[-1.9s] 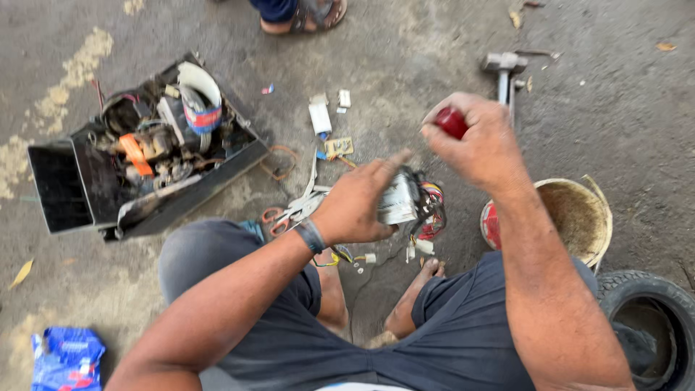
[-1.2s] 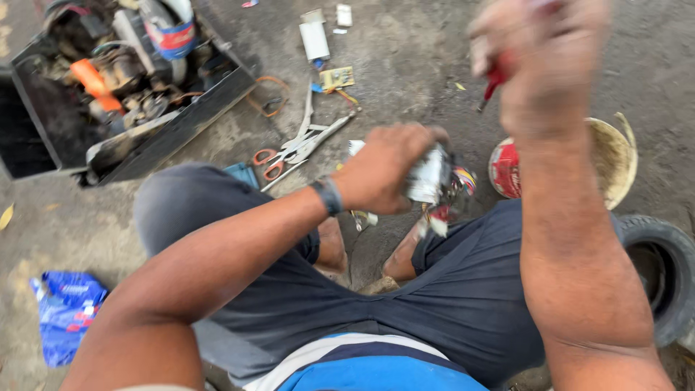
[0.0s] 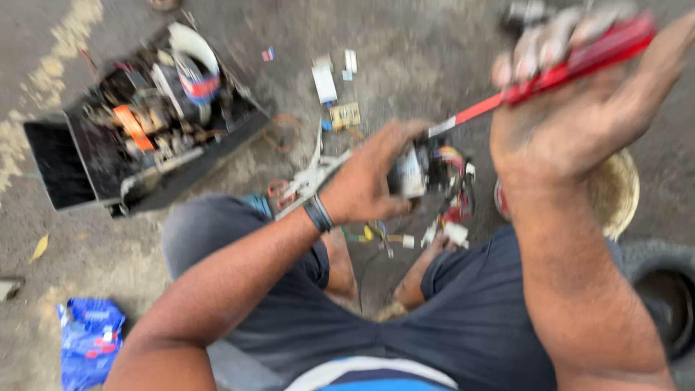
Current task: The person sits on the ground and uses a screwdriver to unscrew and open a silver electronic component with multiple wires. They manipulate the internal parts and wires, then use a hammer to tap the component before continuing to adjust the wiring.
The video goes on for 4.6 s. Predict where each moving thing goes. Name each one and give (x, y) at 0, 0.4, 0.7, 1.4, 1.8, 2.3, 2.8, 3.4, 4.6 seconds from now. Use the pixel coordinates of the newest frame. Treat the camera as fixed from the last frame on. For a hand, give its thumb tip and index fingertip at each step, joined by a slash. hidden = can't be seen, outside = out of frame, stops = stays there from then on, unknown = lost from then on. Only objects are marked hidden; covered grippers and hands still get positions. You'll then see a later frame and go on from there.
silver controller box with wires: (409, 172) (410, 170) (409, 165) (415, 173) (410, 175) (408, 172) (409, 174) (414, 185) (406, 178)
red-handled screwdriver: (532, 88) (532, 87) (523, 94) (537, 97) (515, 98) (508, 103) (510, 101) (514, 109) (497, 106)
right hand: outside/(571, 88) outside/(571, 95) (687, 95)/(568, 108) (670, 29)/(571, 85) (648, 19)/(572, 74) (635, 22)/(573, 62) (642, 19)/(572, 58) (642, 9)/(577, 59) (613, 17)/(559, 62)

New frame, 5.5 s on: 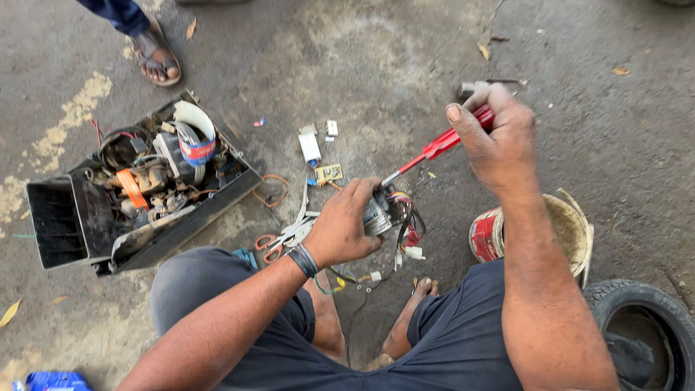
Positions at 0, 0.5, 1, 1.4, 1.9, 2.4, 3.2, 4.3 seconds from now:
silver controller box with wires: (377, 214) (378, 216) (377, 212) (375, 210) (373, 219) (401, 299) (382, 215) (377, 215)
red-handled screwdriver: (439, 146) (437, 143) (478, 137) (393, 167) (394, 168) (370, 164) (454, 178) (437, 182)
left hand: (377, 239)/(378, 181) (378, 240)/(379, 183) (378, 234)/(378, 180) (377, 235)/(366, 149) (370, 244)/(362, 166) (388, 325)/(427, 261) (391, 246)/(392, 181) (390, 244)/(390, 178)
right hand: (454, 113)/(465, 111) (450, 120)/(465, 93) (499, 81)/(482, 94) (380, 183)/(390, 175) (382, 183)/(392, 178) (356, 178)/(364, 166) (552, 141)/(508, 151) (567, 132)/(498, 168)

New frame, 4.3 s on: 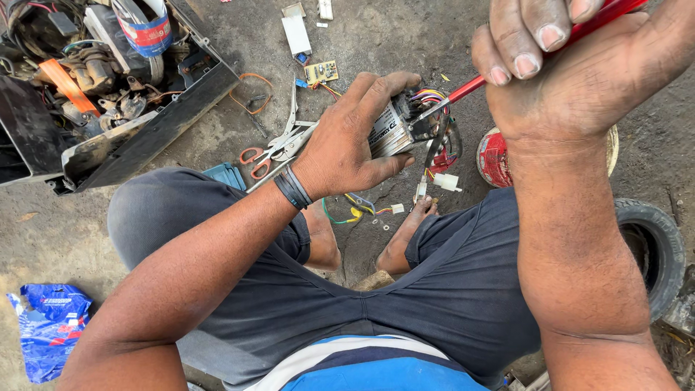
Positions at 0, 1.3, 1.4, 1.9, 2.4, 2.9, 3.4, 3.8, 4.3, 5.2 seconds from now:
silver controller box with wires: (391, 128) (389, 129) (383, 129) (384, 134) (385, 131) (384, 133) (374, 132) (382, 133) (383, 137) (410, 130)
red-handled screwdriver: (478, 83) (516, 36) (503, 42) (512, 54) (506, 72) (494, 60) (485, 69) (492, 76) (482, 74) (522, 31)
left hand: (403, 165)/(414, 76) (394, 161)/(401, 63) (398, 156)/(398, 64) (411, 158)/(396, 89) (401, 156)/(391, 86) (396, 160)/(395, 96) (396, 154)/(384, 96) (394, 155)/(386, 95) (388, 162)/(388, 101) (430, 154)/(423, 93)
right hand: outside/(577, 62) outside/(547, 24) outside/(541, 16) outside/(553, 46) outside/(579, 7) outside outside outside/(573, 1) outside outside

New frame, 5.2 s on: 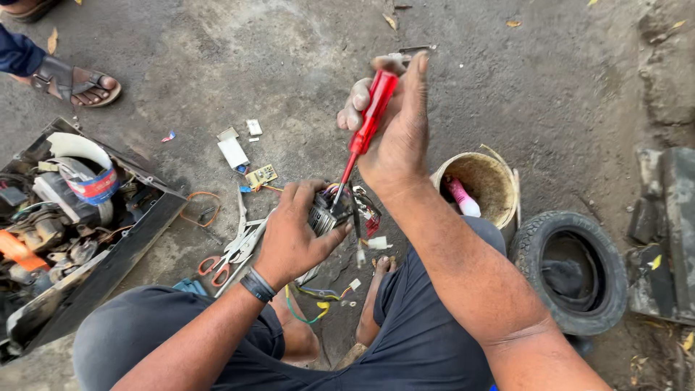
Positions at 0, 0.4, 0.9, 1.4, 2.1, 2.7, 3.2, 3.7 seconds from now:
silver controller box with wires: (325, 215) (319, 218) (316, 219) (316, 217) (312, 217) (300, 202) (258, 181) (317, 218)
red-handled screwdriver: (362, 139) (358, 138) (358, 138) (356, 139) (353, 145) (379, 139) hidden hidden
left hand: (346, 229)/(326, 185) (343, 227)/(320, 184) (341, 228)/(318, 185) (340, 227)/(317, 183) (337, 228)/(312, 186) (323, 216)/(293, 176) (276, 191)/(248, 172) (320, 239)/(309, 201)
right hand: (429, 66)/(377, 72) (404, 66)/(372, 73) (407, 65)/(377, 72) (419, 62)/(375, 71) (399, 80)/(370, 101) (431, 86)/(409, 120) unknown

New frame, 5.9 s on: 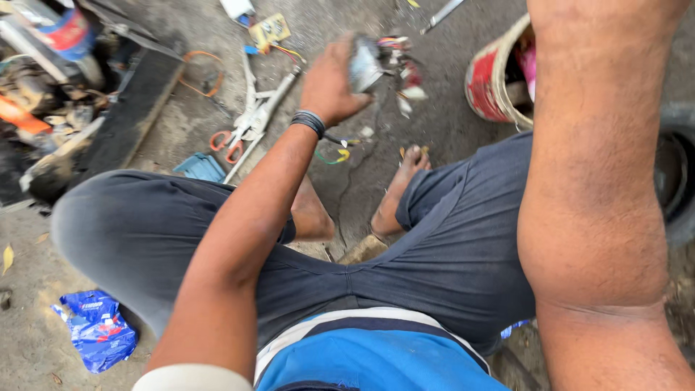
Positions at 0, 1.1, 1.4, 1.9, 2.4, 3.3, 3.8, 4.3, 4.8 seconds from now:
silver controller box with wires: (366, 65) (294, 76) (286, 73) (288, 76) (290, 86) (287, 86) (289, 92) (288, 99) (319, 99)
red-handled screwdriver: (445, 11) outside outside (394, 16) outside outside outside outside outside
left hand: (369, 96)/(351, 29) (337, 125)/(271, 24) (336, 116)/(256, 22) (333, 112)/(271, 30) (328, 105)/(282, 40) (323, 113)/(267, 38) (331, 120)/(277, 42) (330, 101)/(276, 44) (352, 104)/(304, 47)

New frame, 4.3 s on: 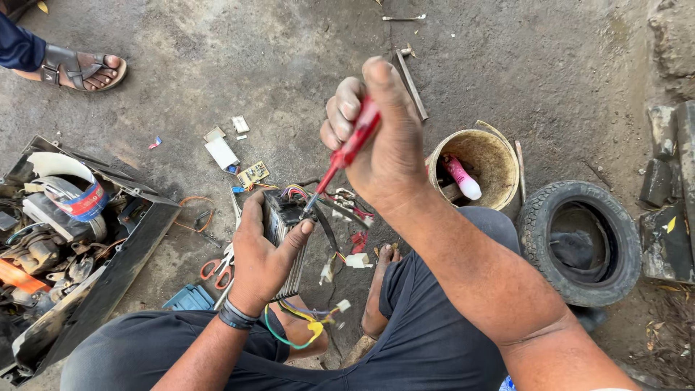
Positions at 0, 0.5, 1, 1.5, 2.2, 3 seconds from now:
silver controller box with wires: (282, 228) (305, 224) (305, 226) (308, 226) (309, 230) (298, 220)
red-handled screwdriver: (343, 155) (344, 139) (346, 137) (345, 140) (341, 148) (353, 138)
left hand: (315, 224)/(270, 191) (331, 224)/(290, 191) (334, 224)/(292, 191) (335, 226)/(294, 194) (334, 224)/(293, 195) (329, 224)/(278, 190)
right hand: (386, 65)/(366, 85) (391, 43)/(346, 69) (389, 51)/(348, 74) (393, 57)/(351, 68) (385, 53)/(350, 74) (403, 65)/(370, 102)

